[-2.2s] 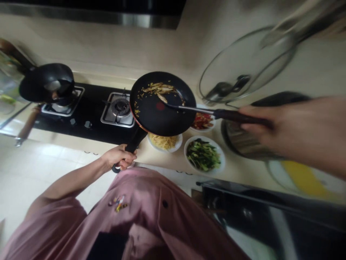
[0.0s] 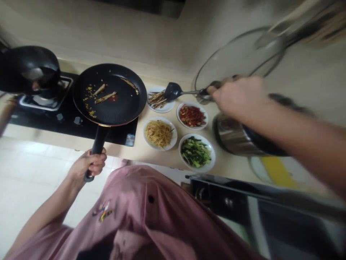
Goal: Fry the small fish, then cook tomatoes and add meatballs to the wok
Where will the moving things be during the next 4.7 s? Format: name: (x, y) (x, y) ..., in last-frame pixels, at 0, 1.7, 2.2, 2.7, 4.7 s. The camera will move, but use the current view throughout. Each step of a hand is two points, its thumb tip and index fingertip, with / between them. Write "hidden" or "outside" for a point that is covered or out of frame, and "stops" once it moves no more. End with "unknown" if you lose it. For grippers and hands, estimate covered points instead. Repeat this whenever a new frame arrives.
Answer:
black frying pan with red exterior: (110, 95) (138, 97) (148, 101) (147, 98) (127, 91)
black spatula with metal shaft: (192, 92) hidden (169, 108) (170, 107) (164, 91)
small fried fish: (104, 95) hidden (134, 82) (142, 80) (136, 69)
left hand: (106, 158)/(101, 154) (122, 160)/(116, 155) (129, 165)/(122, 159) (128, 164)/(120, 159) (122, 163)/(113, 159)

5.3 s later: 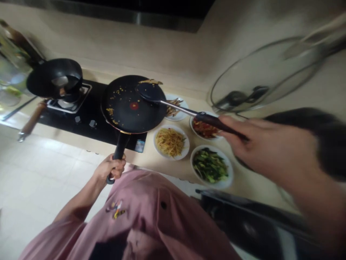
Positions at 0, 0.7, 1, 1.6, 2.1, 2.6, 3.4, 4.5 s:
black frying pan with red exterior: (134, 105) (112, 103) (116, 106) (124, 100) (125, 100) (124, 100) (123, 100) hidden
black spatula with metal shaft: (187, 111) (190, 123) (193, 122) (199, 132) (201, 137) (191, 114) (178, 117) outside
small fried fish: (151, 82) (172, 107) (172, 107) (172, 107) (172, 107) (172, 107) (172, 107) hidden
left hand: (126, 163)/(120, 159) (113, 162)/(108, 161) (117, 160)/(113, 158) (124, 149)/(121, 147) (124, 148)/(122, 146) (124, 147)/(122, 145) (124, 145)/(119, 147) unknown
right hand: (225, 128)/(222, 117) (211, 144)/(211, 137) (205, 148)/(205, 147) (210, 159)/(212, 157) (209, 161)/(211, 158) (201, 139)/(203, 140) (190, 161)/(194, 157) (19, 244)/(41, 228)

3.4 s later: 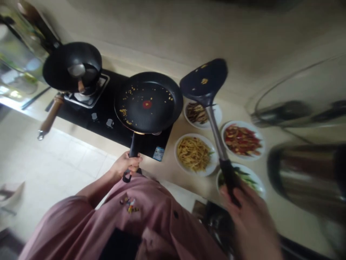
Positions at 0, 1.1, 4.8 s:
black frying pan with red exterior: (148, 103) hidden outside
black spatula with metal shaft: (215, 130) (26, 233) outside
right hand: (228, 193)/(229, 183) (41, 238)/(59, 221) outside

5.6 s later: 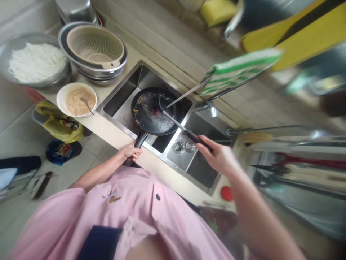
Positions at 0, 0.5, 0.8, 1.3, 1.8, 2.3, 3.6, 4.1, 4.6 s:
black frying pan with red exterior: (156, 111) (154, 113) (154, 113) (153, 114) (155, 116) (155, 116) (156, 117) (154, 114) (156, 89)
black spatula with metal shaft: (178, 125) (165, 124) (178, 117) (167, 115) (168, 119) (178, 128) (185, 128) (175, 122) (181, 128)
left hand: (145, 154)/(139, 150) (146, 153)/(140, 150) (146, 152)/(140, 150) (147, 150)/(141, 148) (149, 150)/(140, 147) (149, 150)/(140, 147) (146, 149)/(140, 147) (145, 146)/(139, 143) (122, 132)/(122, 127)
right hand: (195, 145)/(196, 139) (186, 132)/(184, 126) (190, 124)/(190, 121) (175, 122)/(173, 121) (179, 129)/(179, 127) (187, 146)/(182, 149) (202, 122)/(204, 119) (191, 135)/(189, 134) (186, 147)/(180, 149)

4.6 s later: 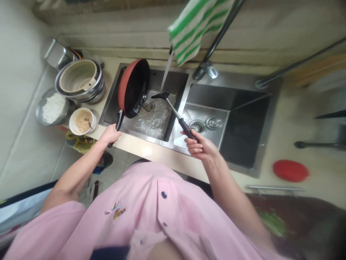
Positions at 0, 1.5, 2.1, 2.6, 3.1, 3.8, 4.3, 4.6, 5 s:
black frying pan with red exterior: (134, 87) (152, 109) (153, 111) (151, 111) (151, 110) (150, 110) (135, 87) (126, 87) (142, 107)
black spatula with metal shaft: (175, 112) (167, 110) (163, 116) (174, 116) (167, 108) (163, 111) (172, 116) (173, 113) (156, 121)
left hand: (121, 136)/(118, 131) (143, 144)/(140, 143) (143, 143)/(139, 142) (144, 144)/(139, 142) (144, 144)/(139, 142) (144, 144)/(139, 142) (127, 143)/(124, 139) (128, 143)/(123, 140) (139, 157)/(137, 153)
right hand: (188, 129)/(182, 133) (170, 115)/(171, 116) (165, 120)/(167, 120) (184, 119)/(183, 124) (172, 116)/(171, 119) (173, 122)/(168, 126) (183, 137)/(175, 137) (184, 136)/(179, 136) (174, 143)/(174, 135)

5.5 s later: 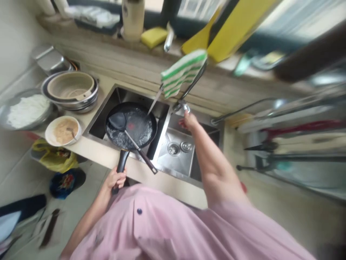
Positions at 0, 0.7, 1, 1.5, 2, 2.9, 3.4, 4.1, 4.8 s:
black frying pan with red exterior: (131, 126) (127, 126) (121, 126) (116, 119) (130, 115) (135, 115) (138, 113) stops
black spatula with metal shaft: (134, 143) (134, 142) (134, 143) (133, 138) (143, 135) (143, 138) (141, 137) (133, 129) (128, 128)
yellow and green sponge: (154, 37) (154, 37) (146, 47) (148, 90) (149, 122) (142, 130) (143, 129) (147, 114) (130, 117)
left hand: (127, 176)/(125, 173) (127, 176)/(124, 173) (123, 171)/(122, 170) (119, 160)/(117, 159) (123, 151)/(121, 150) (110, 139)/(106, 138) (141, 143)/(137, 145) (139, 138)/(133, 139) (129, 135)/(125, 140)
right hand: (186, 105)/(180, 114) (166, 103)/(170, 104) (144, 47)/(153, 43) (150, 21)/(145, 52) (153, 122)/(151, 123) (144, 133)/(144, 131) (144, 133)/(144, 132) (150, 117)/(149, 116) (132, 119)/(130, 116)

